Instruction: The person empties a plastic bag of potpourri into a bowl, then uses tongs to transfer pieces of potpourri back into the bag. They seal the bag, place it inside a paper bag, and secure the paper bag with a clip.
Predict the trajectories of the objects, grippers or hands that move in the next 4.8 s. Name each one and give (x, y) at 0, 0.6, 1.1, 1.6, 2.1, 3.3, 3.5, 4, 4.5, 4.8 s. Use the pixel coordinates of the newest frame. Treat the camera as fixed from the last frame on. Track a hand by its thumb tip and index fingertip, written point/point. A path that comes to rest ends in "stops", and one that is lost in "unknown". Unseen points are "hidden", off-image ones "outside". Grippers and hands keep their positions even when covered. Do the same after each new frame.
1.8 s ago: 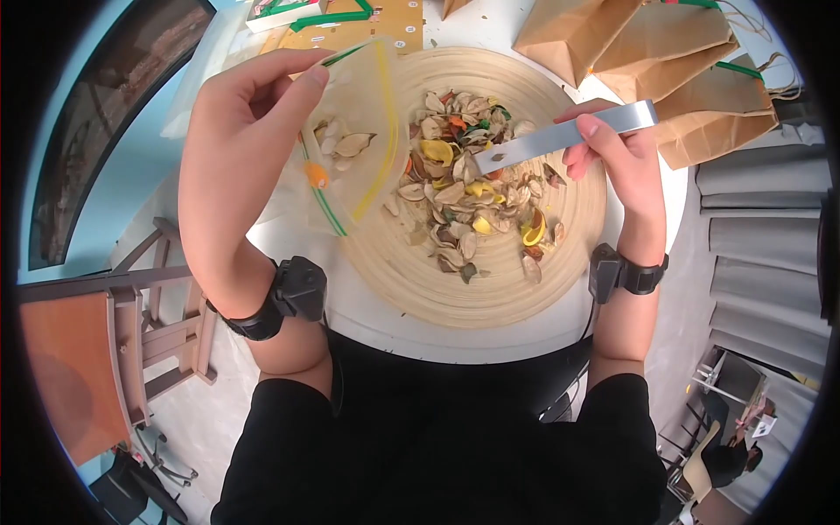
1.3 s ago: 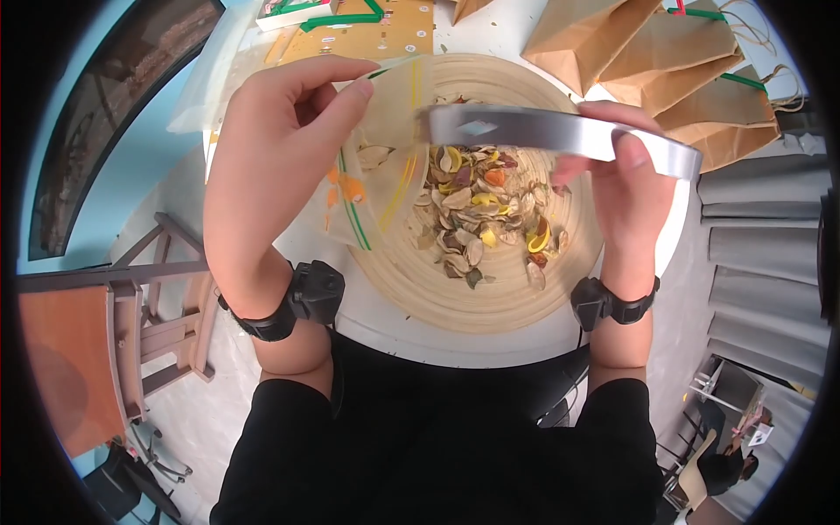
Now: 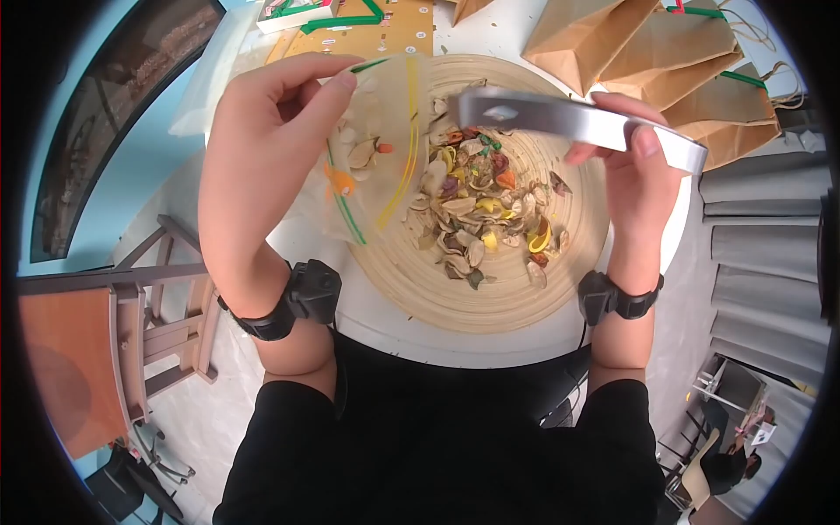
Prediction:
clear zip bag with green and yellow seal: (367, 152) (367, 150) (351, 140) (326, 161) (357, 153) (358, 154) (353, 151) (362, 152) stops
metal tongs: (584, 122) (581, 121) (572, 99) (562, 138) (597, 127) (594, 157) (577, 196) (566, 183) (598, 141) (624, 121)
left hand: (347, 80)/(356, 72) (349, 79)/(358, 71) (310, 66)/(320, 59) (254, 98)/(255, 73) (310, 74)/(313, 68) (314, 75)/(319, 67) (309, 75)/(316, 69) (325, 74)/(330, 68) (331, 78)/(335, 73) (322, 72)/(325, 69)
right hand: (632, 120)/(596, 97) (597, 112)/(579, 105) (599, 94)/(578, 88) (570, 126)/(553, 128) (653, 149)/(621, 106) (626, 183)/(604, 133) (582, 219)/(566, 177) (561, 197)/(551, 171) (657, 172)/(622, 120) (673, 121)/(634, 101)

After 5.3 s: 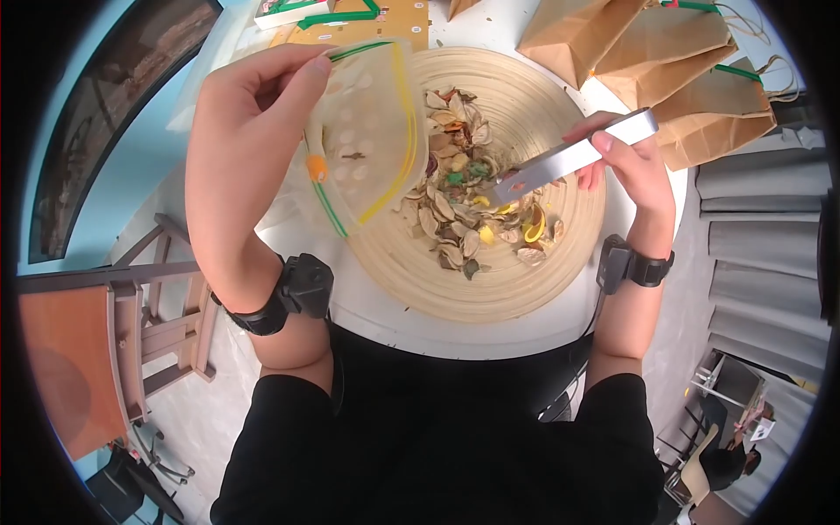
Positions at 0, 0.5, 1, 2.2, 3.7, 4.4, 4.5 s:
clear zip bag with green and yellow seal: (357, 139) (368, 148) (355, 138) (338, 134) (370, 149) (355, 143) (357, 144)
metal tongs: (575, 156) (577, 146) (616, 202) (574, 119) (575, 112) (562, 105) (547, 111)
left hand: (323, 63)/(326, 62) (348, 76)/(350, 72) (313, 61)/(321, 60) (289, 68)/(296, 65) (355, 80)/(352, 80) (322, 67)/(323, 69) (325, 68)/(326, 70)
right hand: (592, 134)/(570, 138) (597, 131)/(575, 125) (663, 187)/(620, 168) (598, 101)/(580, 116) (590, 97)/(578, 104) (584, 92)/(567, 100) (569, 98)/(552, 107)

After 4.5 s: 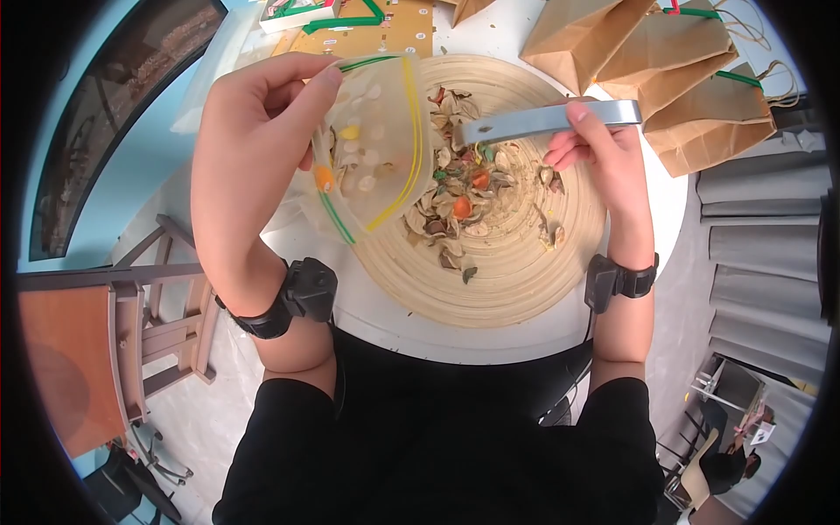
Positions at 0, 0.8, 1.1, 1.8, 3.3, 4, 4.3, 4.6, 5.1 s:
clear zip bag with green and yellow seal: (365, 150) (344, 148) (218, 153) (289, 135) (348, 140) (348, 140) (349, 142) stops
metal tongs: (551, 118) (573, 93) (525, 95) (534, 118) (594, 127) (549, 167) (554, 188) (542, 222) (554, 195)
left hand: (335, 73)/(335, 75) (300, 76)/(310, 77) (127, 127)/(129, 108) (225, 92)/(234, 66) (306, 63)/(317, 52) (305, 68)/(317, 53) (308, 68)/(321, 54) (314, 67)/(327, 55) (318, 72)/(330, 59)
right hand: (573, 105)/(556, 114) (656, 92)/(588, 73) (535, 92)/(526, 80) (533, 127)/(522, 102) (626, 108)/(600, 105) (559, 146)/(545, 151) (546, 191)/(541, 172) (529, 233)/(527, 203) (555, 189)/(542, 177)

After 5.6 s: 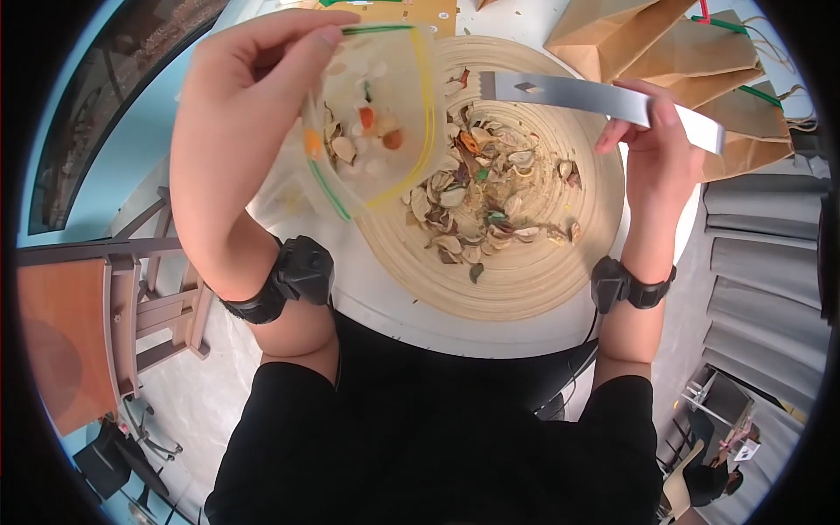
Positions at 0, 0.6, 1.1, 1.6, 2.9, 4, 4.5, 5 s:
clear zip bag with green and yellow seal: (367, 125) (363, 120) (375, 125) (351, 107) (321, 107) (357, 123) (375, 138) (373, 127)
metal tongs: (606, 100) (561, 167) (573, 127) (545, 118) (579, 144) (561, 129) (583, 115) (607, 106)
left hand: (333, 39)/(347, 30) (327, 34)/(345, 24) (346, 37)/(361, 27) (300, 22)/(317, 14) (253, 25)/(266, 13) (337, 47)/(345, 37) (373, 73)/(380, 57) (349, 52)/(359, 45)
right hand: (651, 95)/(618, 82) (550, 169)/(548, 150) (642, 174)/(618, 105) (536, 129)/(537, 99) (571, 150)/(566, 123) (574, 122)/(557, 110) (638, 122)/(598, 92) (638, 92)/(617, 100)

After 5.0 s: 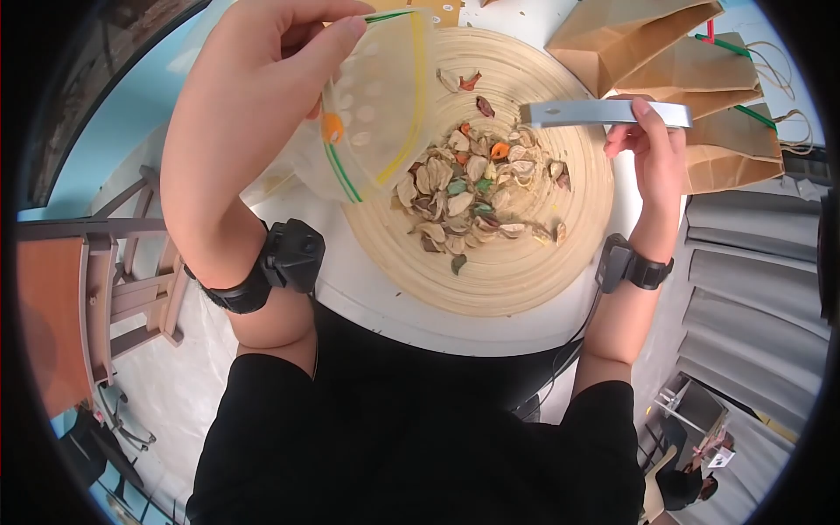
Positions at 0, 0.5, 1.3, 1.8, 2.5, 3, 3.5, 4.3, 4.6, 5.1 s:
clear zip bag with green and yellow seal: (373, 108) (368, 112) (371, 106) (376, 109) (373, 112) (336, 86) (297, 80) (300, 91) (318, 130) (361, 176)
metal tongs: (606, 112) (565, 137) (594, 105) (562, 128) (581, 110) (555, 92) (547, 122) (628, 219) (576, 211) (601, 218)
left hand: (358, 26)/(368, 23) (358, 31)/(368, 29) (339, 20)/(358, 14) (353, 20)/(366, 16) (351, 27)/(367, 21) (282, 4)/outside (224, 10)/outside (236, 14)/outside (271, 50)/(301, 35) (344, 89)/(359, 75)
right hand: (640, 101)/(617, 106) (586, 119)/(564, 122) (625, 94)/(604, 98) (585, 115)/(565, 111) (662, 130)/(616, 94) (572, 96)/(558, 80) (546, 134)/(538, 103) (664, 212)/(639, 223) (609, 211)/(584, 210) (629, 217)/(610, 203)

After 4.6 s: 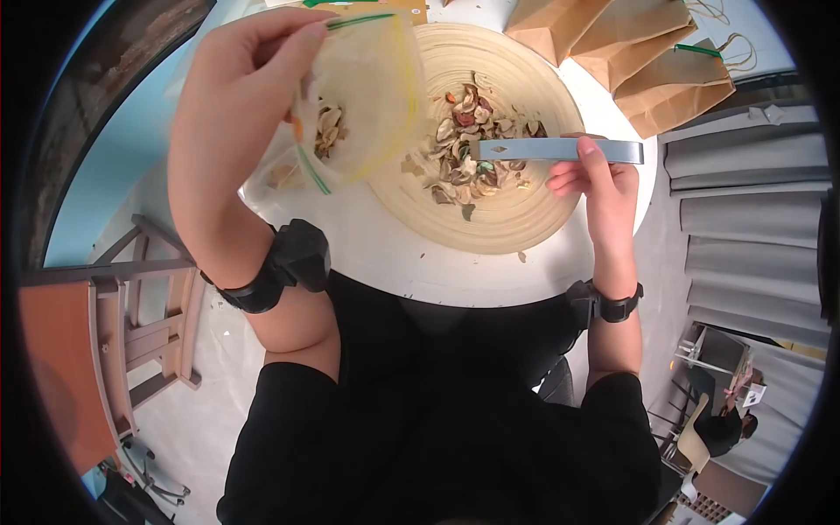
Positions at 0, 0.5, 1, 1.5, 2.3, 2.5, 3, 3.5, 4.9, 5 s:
clear zip bag with green and yellow seal: (352, 100) (389, 134) (363, 111) (372, 112) (376, 116) (378, 118) (358, 108) (360, 106) (343, 102) (351, 101)
metal tongs: (559, 148) (579, 140) (588, 110) (569, 117) (574, 99) (564, 75) (563, 103) (544, 92) (561, 46) (544, 36)
left hand: (314, 37)/(329, 30) (373, 65)/(375, 60) (321, 40)/(333, 40) (344, 45)/(350, 45) (349, 46)/(352, 47) (353, 45)/(356, 46) (320, 37)/(331, 36) (326, 36)/(335, 35) (306, 31)/(319, 30) (315, 30)/(325, 31)
right hand: (585, 140)/(566, 147) (600, 132)/(583, 128) (621, 104)/(599, 105) (599, 107)/(579, 121) (605, 92)/(582, 96) (627, 76)/(582, 65) (589, 90)/(571, 98) (565, 80)/(548, 90) (581, 41)/(561, 35) (595, 34)/(567, 21)

